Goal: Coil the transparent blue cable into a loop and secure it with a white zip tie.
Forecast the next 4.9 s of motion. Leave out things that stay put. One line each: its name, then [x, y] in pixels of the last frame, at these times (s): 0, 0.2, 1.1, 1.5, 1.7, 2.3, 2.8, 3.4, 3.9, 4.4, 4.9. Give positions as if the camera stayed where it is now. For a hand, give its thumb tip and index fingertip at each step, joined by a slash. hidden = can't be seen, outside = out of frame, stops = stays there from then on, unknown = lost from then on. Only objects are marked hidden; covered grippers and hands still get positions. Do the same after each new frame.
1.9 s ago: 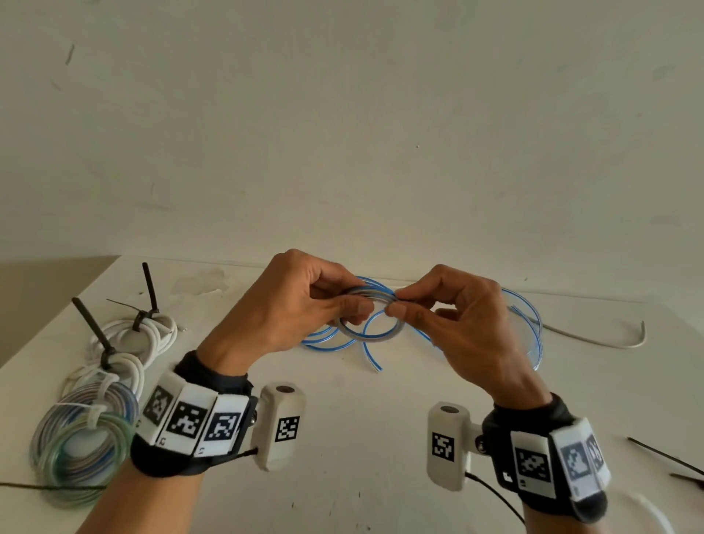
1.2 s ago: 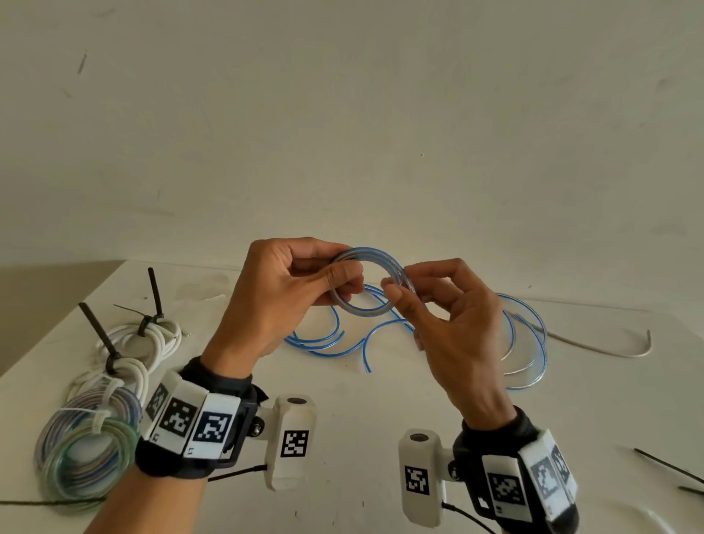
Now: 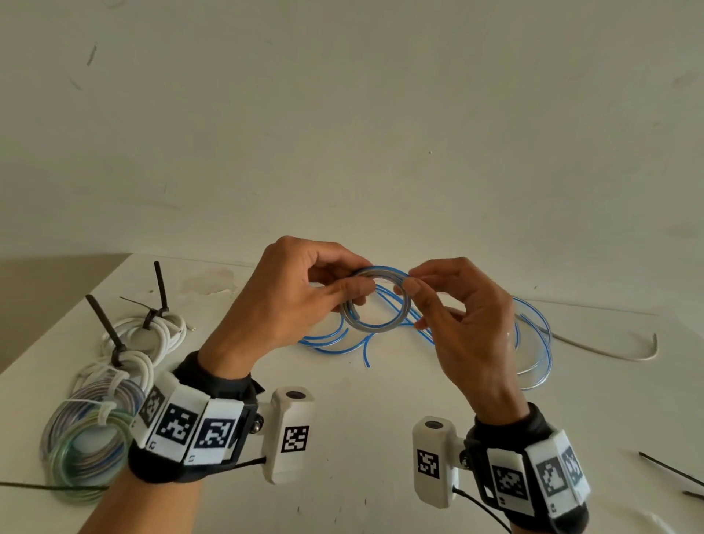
transparent blue cable: [376, 298] [381, 293] [356, 276] [366, 305] [373, 321] [383, 314] [369, 279] [375, 283] [375, 306] [375, 305] [372, 293]
left hand: [369, 282]/[373, 272] [371, 276]/[375, 264] [329, 221]/[326, 265] [355, 255]/[360, 295] [375, 266]/[364, 310] [370, 247]/[377, 303] [343, 223]/[345, 274] [345, 230]/[351, 276] [371, 246]/[350, 296] [359, 258]/[357, 304] [360, 238]/[344, 280]
right hand: [410, 281]/[413, 279] [415, 277]/[416, 281] [396, 284]/[393, 276] [396, 298]/[395, 284] [399, 303]/[392, 290] [403, 291]/[398, 275] [415, 280]/[404, 283] [403, 283]/[399, 279] [425, 291]/[415, 295] [399, 295]/[395, 274] [406, 280]/[408, 273]

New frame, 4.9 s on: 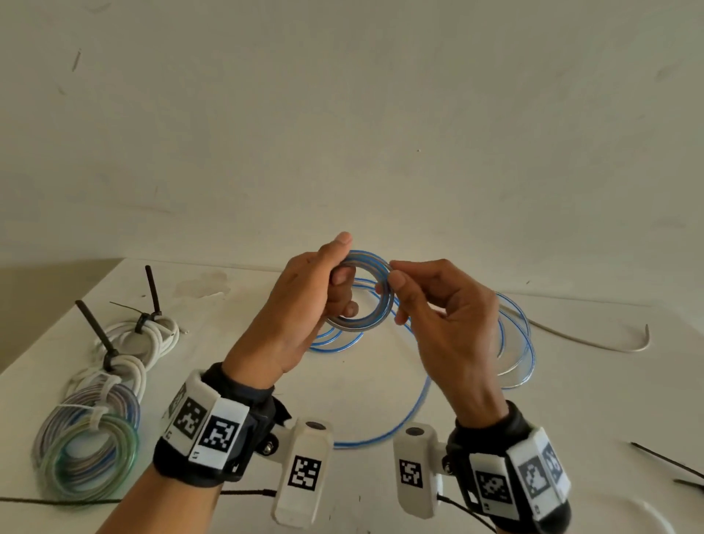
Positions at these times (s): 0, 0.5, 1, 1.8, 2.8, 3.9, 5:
transparent blue cable: [359, 291] [367, 319] [363, 284] [362, 272] [375, 290] [368, 334] [367, 329]
left hand: [346, 236]/[331, 279] [363, 258]/[358, 305] [328, 251]/[346, 281] [341, 223]/[339, 274] [369, 273]/[367, 264] [379, 263]/[377, 310] [366, 275]/[360, 292]
right hand: [392, 277]/[393, 270] [392, 290]/[379, 274] [396, 277]/[404, 273] [400, 278]/[406, 277] [411, 277]/[412, 267] [389, 303]/[376, 288] [386, 308]/[392, 298]

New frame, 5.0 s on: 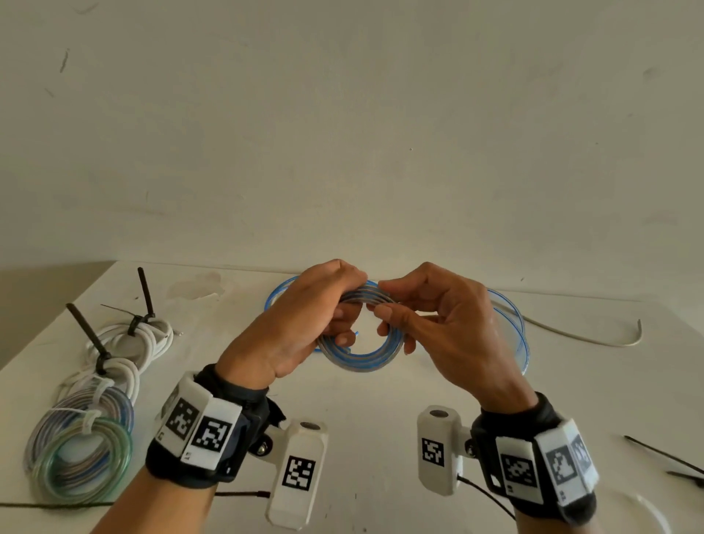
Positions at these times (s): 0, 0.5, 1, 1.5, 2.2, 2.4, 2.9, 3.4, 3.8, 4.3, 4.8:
transparent blue cable: [362, 328] [487, 404] [540, 466] [493, 413] [341, 325] [335, 322] [342, 311] [345, 304] [344, 303] [370, 326] [398, 366]
white zip tie: [651, 510] outside outside [571, 422] [352, 328] [340, 309] [329, 283] [345, 295] [355, 294] [380, 314] [418, 328]
left hand: [360, 274]/[354, 291] [503, 358]/[502, 371] [560, 415]/[556, 424] [498, 362]/[499, 373] [331, 294]/[344, 293] [332, 286]/[335, 292] [330, 273]/[350, 271] [338, 275]/[356, 276] [351, 278]/[364, 278] [375, 296]/[390, 303] [399, 333]/[403, 350]
right hand: [380, 306]/[386, 296] [536, 364]/[530, 378] outside [552, 404]/[564, 402] [353, 330]/[356, 324] [353, 307]/[351, 324] [339, 335]/[334, 323] [362, 298]/[356, 324] [370, 294]/[360, 322] [387, 288]/[380, 287] [431, 278]/[427, 285]

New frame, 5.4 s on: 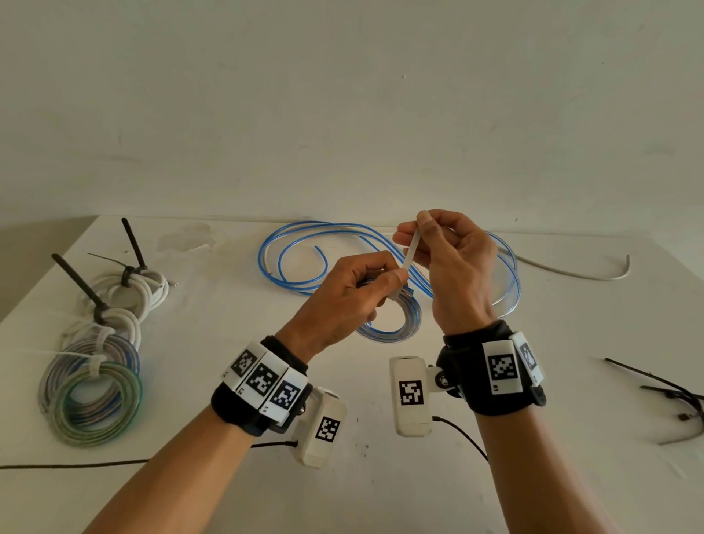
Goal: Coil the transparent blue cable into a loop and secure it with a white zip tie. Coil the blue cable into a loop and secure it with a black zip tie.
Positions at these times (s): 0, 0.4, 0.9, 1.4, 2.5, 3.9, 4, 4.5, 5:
transparent blue cable: [389, 314] [388, 320] [383, 312] [288, 311] [178, 332] [176, 341] stops
white zip tie: [411, 251] [414, 250] [416, 243] [314, 236] [152, 278] hidden hidden hidden [172, 293]
blue cable: [336, 239] [336, 239] [336, 239] [336, 239] [336, 239] [372, 106] [386, 91] [392, 100] [388, 176]
left hand: [398, 273]/[396, 297] [399, 275]/[396, 297] [400, 267]/[396, 293] [296, 261]/[284, 262] [183, 307]/[148, 274] [279, 147]/[296, 158] [278, 114]/[303, 128] [322, 99]/[353, 120] [332, 134]/[360, 149]
right hand: [428, 215]/[421, 219] [435, 212]/[427, 216] [442, 203]/[434, 208] [343, 196]/[338, 205] [214, 326]/[219, 339] [386, 213]/[428, 167] [384, 215]/[435, 164] [425, 147]/[441, 165] [452, 184]/[437, 212]

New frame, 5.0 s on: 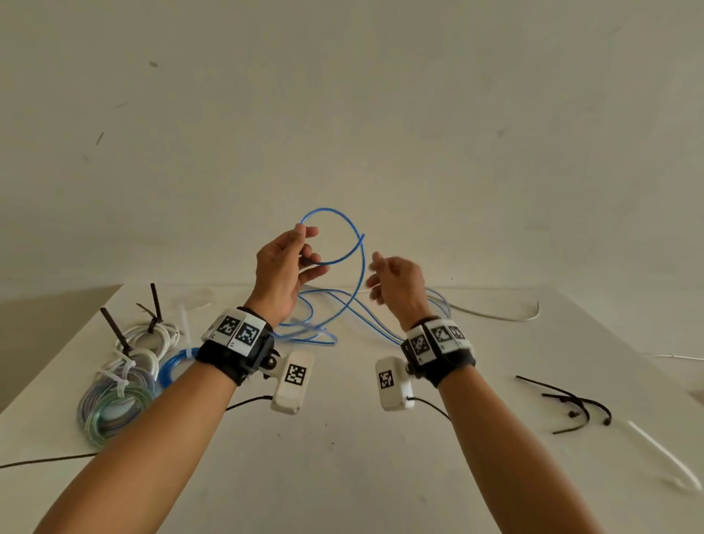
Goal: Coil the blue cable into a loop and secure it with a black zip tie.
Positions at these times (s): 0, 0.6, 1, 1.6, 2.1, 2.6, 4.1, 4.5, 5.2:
blue cable: [336, 248] [324, 292] [334, 285] [323, 304] [324, 292] [325, 282] [301, 281] [305, 288] [306, 281]
left hand: [303, 226]/[319, 234] [297, 270]/[306, 275] [311, 279]/[316, 274] [320, 300]/[322, 297] [314, 285]/[316, 282] [313, 268]/[320, 274] [288, 267]/[290, 279] [299, 268]/[300, 284] [294, 253]/[293, 281]
right hand: [378, 252]/[373, 269] [344, 285]/[348, 282] [347, 286]/[337, 281] [332, 293]/[334, 287] [342, 280]/[343, 280] [339, 280]/[338, 273] [316, 283]/[314, 271] [324, 287]/[326, 285] [320, 281]/[322, 279]

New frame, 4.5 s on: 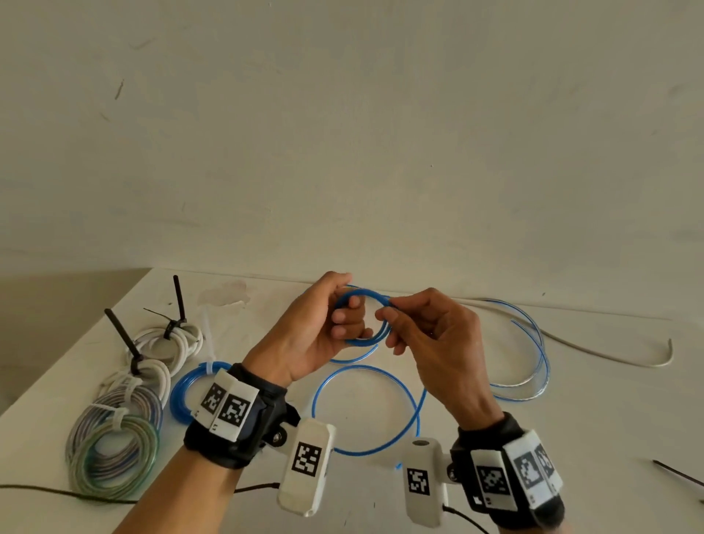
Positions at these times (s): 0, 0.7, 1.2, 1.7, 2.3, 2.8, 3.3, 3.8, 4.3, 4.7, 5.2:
blue cable: [363, 317] [366, 309] [373, 312] [378, 311] [387, 313] [376, 349] [350, 296] [370, 324] [372, 305] [369, 309] [375, 296]
left hand: [354, 280]/[355, 307] [350, 260]/[345, 303] [357, 263]/[359, 308] [370, 266]/[379, 301] [377, 296]/[380, 288] [390, 291]/[384, 330] [329, 253]/[332, 284] [378, 267]/[369, 317] [369, 261]/[359, 297] [361, 261]/[355, 301] [358, 253]/[357, 293]
right hand: [389, 314]/[392, 312] [385, 307]/[387, 304] [399, 304]/[398, 297] [399, 306]/[402, 297] [418, 300]/[417, 297] [391, 328]/[386, 324] [389, 307]/[387, 296] [396, 312]/[393, 301] [405, 297]/[404, 288] [398, 300]/[393, 278] [417, 290]/[416, 271]

